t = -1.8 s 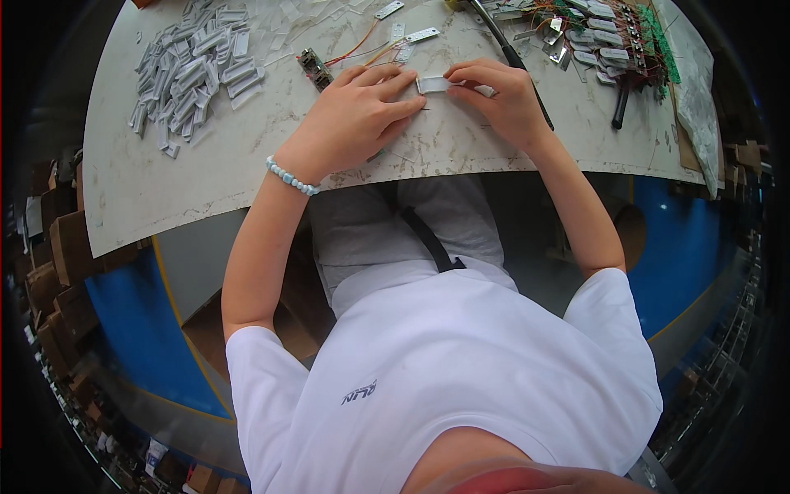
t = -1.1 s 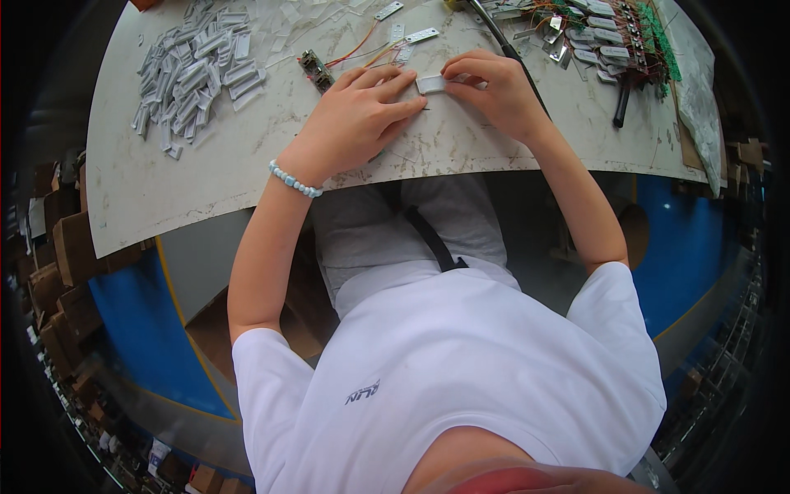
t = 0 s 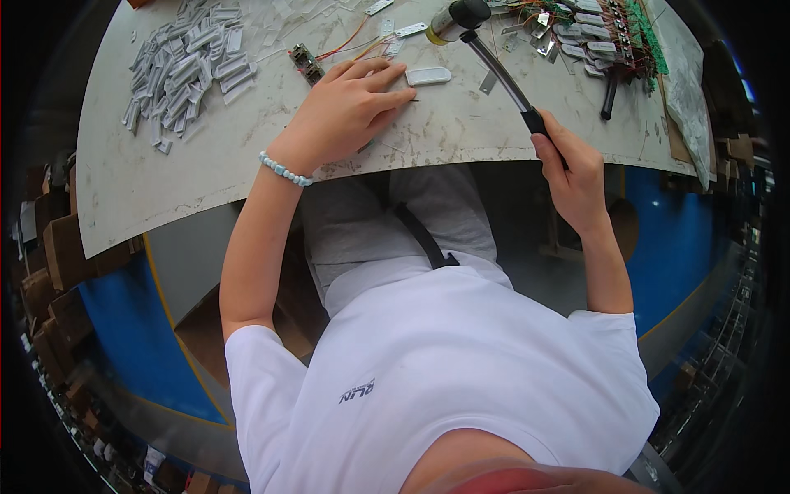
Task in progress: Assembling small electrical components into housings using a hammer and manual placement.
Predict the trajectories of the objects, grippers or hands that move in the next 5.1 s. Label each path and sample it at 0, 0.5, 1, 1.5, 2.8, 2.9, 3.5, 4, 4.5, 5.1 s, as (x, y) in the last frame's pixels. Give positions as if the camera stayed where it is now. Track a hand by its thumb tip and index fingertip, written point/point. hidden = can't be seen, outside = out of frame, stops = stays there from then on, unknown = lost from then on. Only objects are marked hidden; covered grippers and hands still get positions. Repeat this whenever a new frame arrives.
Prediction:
mallet with black handle and yellow face: (509, 85) (513, 85) (476, 3) stops
circuit board strip with wired LED plates: (309, 67) (309, 67) (309, 67) (309, 67) (339, 119) (341, 120) (343, 121) (350, 123) (358, 138) (358, 138)
white plastic housing: hidden hidden hidden outside (425, 38) (423, 38) (425, 51) (433, 57) (425, 51) (425, 51)
left hand: (395, 108)/(411, 92) (396, 104)/(415, 89) (373, 87)/(385, 65) (316, 97)/(325, 81) (393, 42)/(389, 31) (391, 43)/(387, 32) (398, 39)/(404, 29) (400, 61)/(408, 53) (386, 83)/(405, 71) (387, 81)/(411, 70)
right hand: (528, 139)/(527, 112) (533, 129)/(529, 120) (290, 17)/(290, 3) (258, 7)/(249, 1) (420, 34)/(415, 28) (421, 33)/(418, 29) (414, 49)/(421, 44) (416, 56)/(427, 45) (408, 7)/outside (427, 2)/outside

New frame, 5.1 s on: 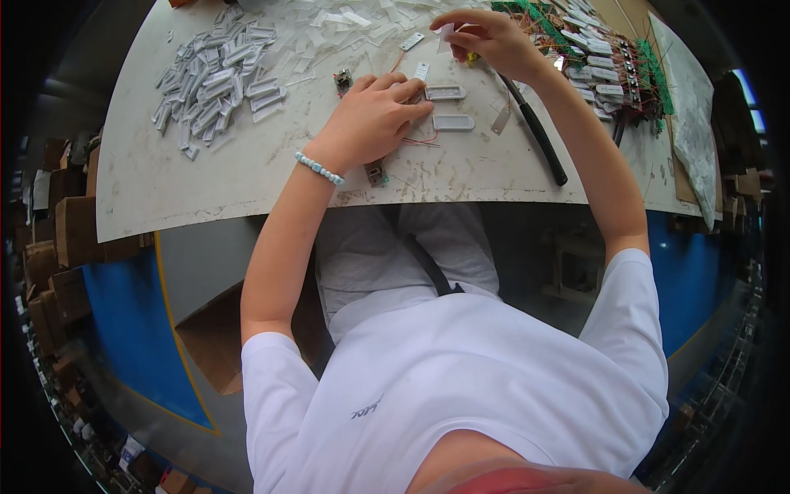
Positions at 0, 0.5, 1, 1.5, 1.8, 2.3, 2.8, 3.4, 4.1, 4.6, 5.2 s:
mallet with black handle and yellow face: (520, 101) (520, 101) (520, 101) (520, 101) (520, 101) (520, 101) (519, 103) (509, 108) (518, 92) (504, 57) (504, 57)
white plastic housing: hidden hidden hidden hidden hidden hidden hidden hidden hidden (281, 68) (456, 88)
translucent plastic cover: (444, 31) (441, 93) (437, 90) (436, 90) (437, 90) (435, 90) hidden hidden hidden hidden hidden
right hand: (446, 43)/(436, 32) (451, 88)/(450, 80) (447, 96)/(440, 85) (450, 90)/(442, 81) (448, 93)/(442, 82) (446, 92)/(440, 82) (522, 118)/(532, 100) (512, 146)/(510, 118) (515, 109)/(514, 93) (470, 49)/(470, 32) (454, 77)/(438, 67)

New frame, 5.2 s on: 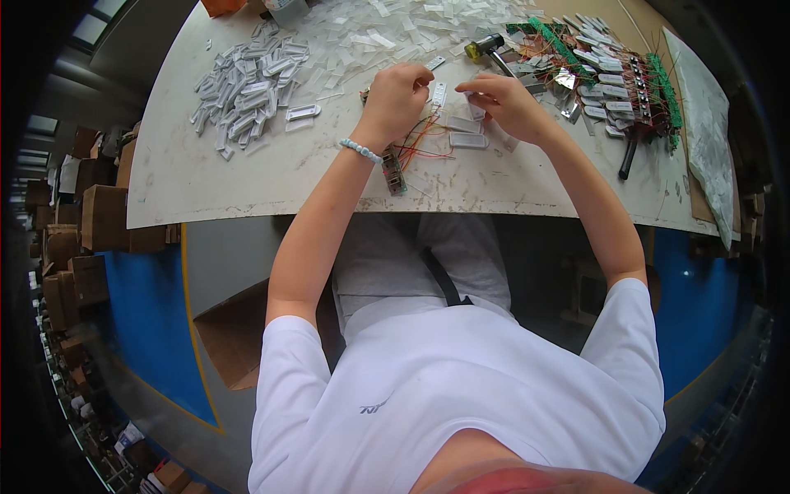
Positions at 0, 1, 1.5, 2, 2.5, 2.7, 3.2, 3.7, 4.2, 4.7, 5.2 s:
circuit board strip with wired LED plates: (391, 167) (384, 119) (382, 119) (379, 117) (396, 165) (397, 165) (401, 160) (402, 155) (409, 167) (366, 103) (366, 103)
white plastic housing: (475, 106) (479, 91) (470, 105) (474, 111) (460, 103) (456, 106) (460, 115) stops
left hand: (429, 87)/(430, 78) (442, 100)/(450, 94) (444, 113)/(456, 106) (445, 116)/(453, 110) (439, 104)/(437, 94) (440, 103)/(437, 91) (444, 105)/(451, 92) (444, 105)/(454, 96) (443, 125)/(450, 118) (432, 140)/(448, 132) (442, 143)/(453, 133)
right hand: (473, 96)/(459, 86) (476, 76)/(470, 83) (471, 99)/(467, 96) (467, 96)/(459, 100) (463, 102)/(459, 93) (461, 106)/(456, 100) (463, 111)/(460, 106) (463, 113)/(468, 108) (462, 117)/(471, 111) (451, 88)/(448, 78) (420, 50)/(400, 41)

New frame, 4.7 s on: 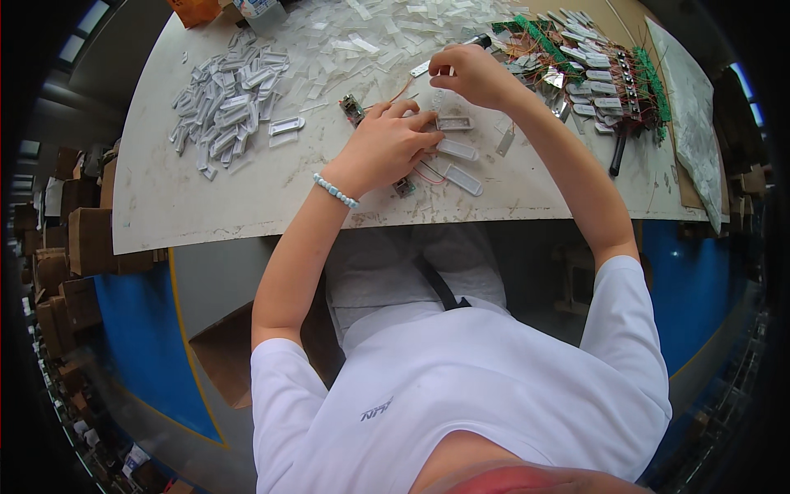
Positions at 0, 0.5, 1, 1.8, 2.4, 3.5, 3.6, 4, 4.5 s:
mallet with black handle and yellow face: (483, 43) (483, 43) (483, 43) (483, 43) (513, 95) (521, 147) (519, 139) (519, 90) (515, 68)
translucent plastic cover: hidden (386, 49) (464, 107) (450, 118) hidden hidden hidden hidden hidden
left hand: (421, 147)/(438, 138) (432, 149)/(443, 138) (420, 145)/(442, 135) (418, 146)/(442, 135) (418, 146)/(441, 135) (416, 143)/(439, 132) (415, 145)/(437, 134) (277, 96)/(281, 75) (245, 107)/(249, 91)
right hand: (438, 91)/(435, 80) (405, 52)/(384, 43) (466, 115)/(459, 102) (454, 125)/(448, 111) (518, 109)/(525, 94) (536, 169)/(534, 150) (535, 161)/(532, 146) (530, 105)/(530, 93) (489, 67)/(487, 53)

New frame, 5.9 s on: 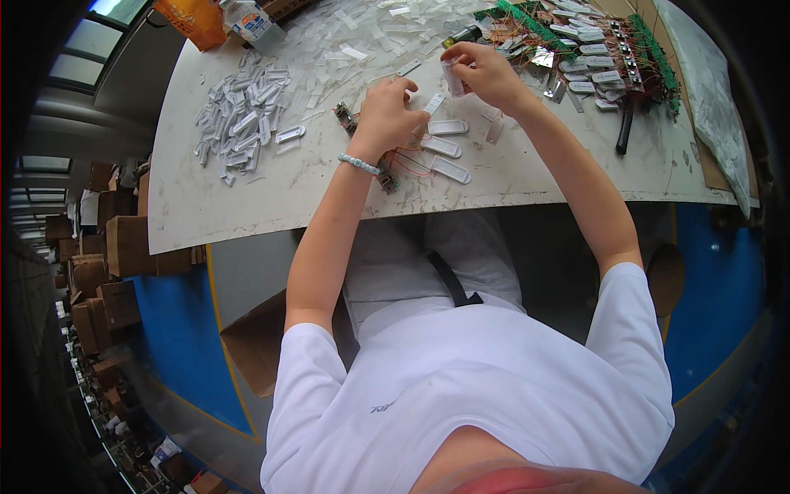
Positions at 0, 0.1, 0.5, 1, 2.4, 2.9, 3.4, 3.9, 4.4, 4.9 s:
white plastic housing: (453, 79) (451, 78) (457, 77) (454, 117) (426, 117) (422, 118) (423, 116) (423, 110) (423, 116) (423, 116)
left hand: (424, 110)/(412, 89) (431, 113)/(417, 94) (424, 110)/(417, 104) (419, 129)/(422, 130) (412, 123)/(406, 118) (407, 115)/(401, 99) (409, 111)/(405, 97) (399, 101)/(398, 88) (406, 107)/(407, 95) (408, 110)/(414, 99)
right hand: (453, 67)/(438, 59) (459, 66)/(448, 57) (469, 69)/(459, 61) (461, 105)/(456, 101) (430, 109)/(426, 102) (431, 108)/(429, 104) (432, 108)/(431, 102) (432, 103)/(429, 98) (434, 109)/(429, 105) (432, 109)/(431, 106)

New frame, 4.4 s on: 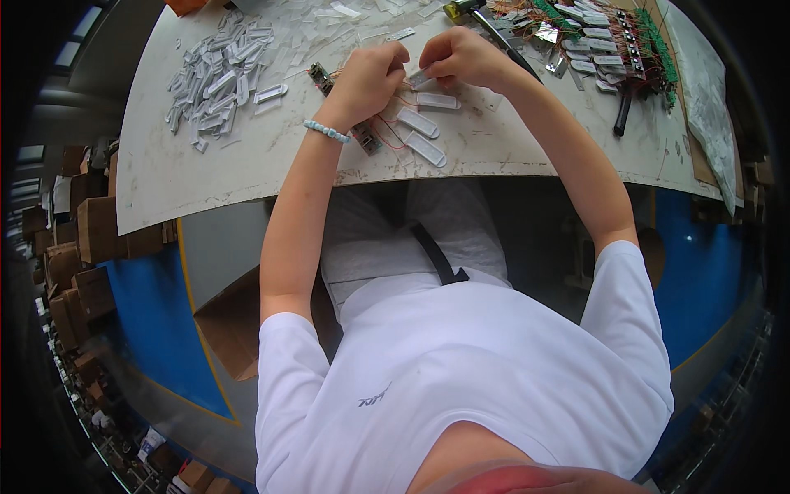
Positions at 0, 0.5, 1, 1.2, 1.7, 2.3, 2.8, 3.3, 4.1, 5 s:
translucent plastic cover: hidden hidden hidden hidden hidden hidden (444, 40) (428, 76) (419, 80) (428, 78)
left hand: (401, 69)/(402, 57) (401, 72)/(410, 61) (406, 95)/(409, 88) (399, 106)/(414, 97) (398, 116)/(413, 101) (400, 116)/(416, 104) (397, 114)/(419, 101) stops
right hand: (430, 73)/(424, 69) (428, 74)/(426, 71) (429, 80)/(432, 74) (430, 81)/(433, 75) (407, 32)/(409, 27) (380, 7)/outside (438, 53)/(430, 40) (437, 73)/(425, 63) (428, 86)/(422, 74) (515, 53)/(504, 49)

